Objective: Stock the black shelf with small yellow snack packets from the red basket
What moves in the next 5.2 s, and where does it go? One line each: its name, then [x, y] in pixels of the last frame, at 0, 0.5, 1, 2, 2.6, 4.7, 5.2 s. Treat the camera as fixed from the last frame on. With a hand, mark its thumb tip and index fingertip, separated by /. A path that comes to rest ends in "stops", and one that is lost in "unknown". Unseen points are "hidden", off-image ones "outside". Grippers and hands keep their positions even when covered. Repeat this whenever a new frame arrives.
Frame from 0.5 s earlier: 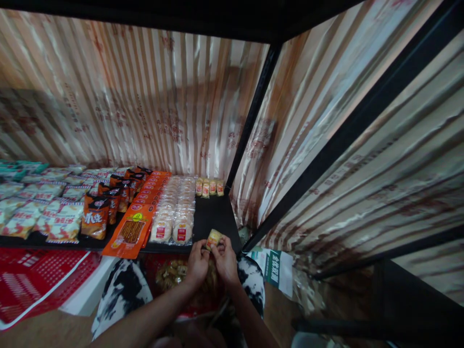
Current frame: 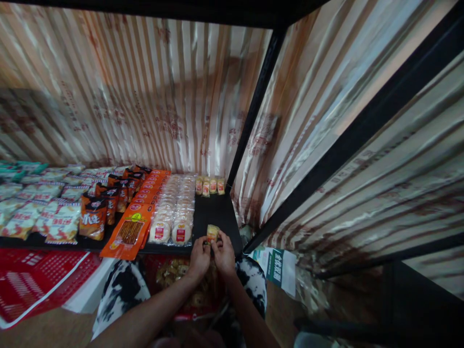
small yellow snack packet: [212, 234] [214, 229] [215, 222] [214, 209] [215, 202] [214, 190] [214, 189]
left hand: [206, 245]/[209, 239] [207, 240]/[210, 234] [210, 231]/[211, 226] [212, 216]/[211, 212] [213, 210]/[212, 208] unknown
right hand: [215, 241]/[215, 232] [216, 237]/[217, 227] [216, 231]/[220, 220] [215, 219]/[216, 213] [215, 212]/[216, 206] [215, 203]/[213, 196] unknown

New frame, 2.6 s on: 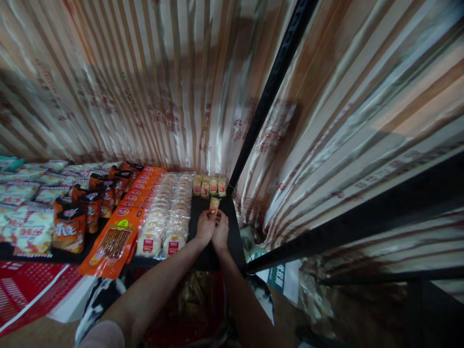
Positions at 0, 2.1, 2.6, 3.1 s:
small yellow snack packet: [214, 206] [214, 191] stops
right hand: [214, 219]/[216, 211] [214, 206]/[213, 198] unknown

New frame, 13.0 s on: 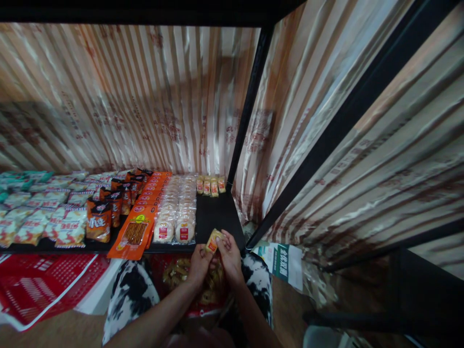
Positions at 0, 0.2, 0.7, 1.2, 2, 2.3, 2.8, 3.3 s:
small yellow snack packet: [214, 242] [214, 237] [220, 227] [221, 224] [221, 221] [222, 217] [223, 208] [225, 201]
left hand: [215, 249]/[209, 248] [216, 246]/[211, 246] [216, 239]/[215, 236] [215, 237]/[217, 228] [216, 233]/[218, 226] [217, 230]/[219, 221] [219, 220]/[221, 215] [219, 209]/[224, 208]
right hand: [218, 237]/[222, 231] [217, 238]/[219, 232] [222, 231]/[224, 223] [224, 227]/[225, 220] [224, 225]/[225, 218] [226, 221]/[226, 215] [227, 217]/[226, 211] [227, 210]/[228, 205]

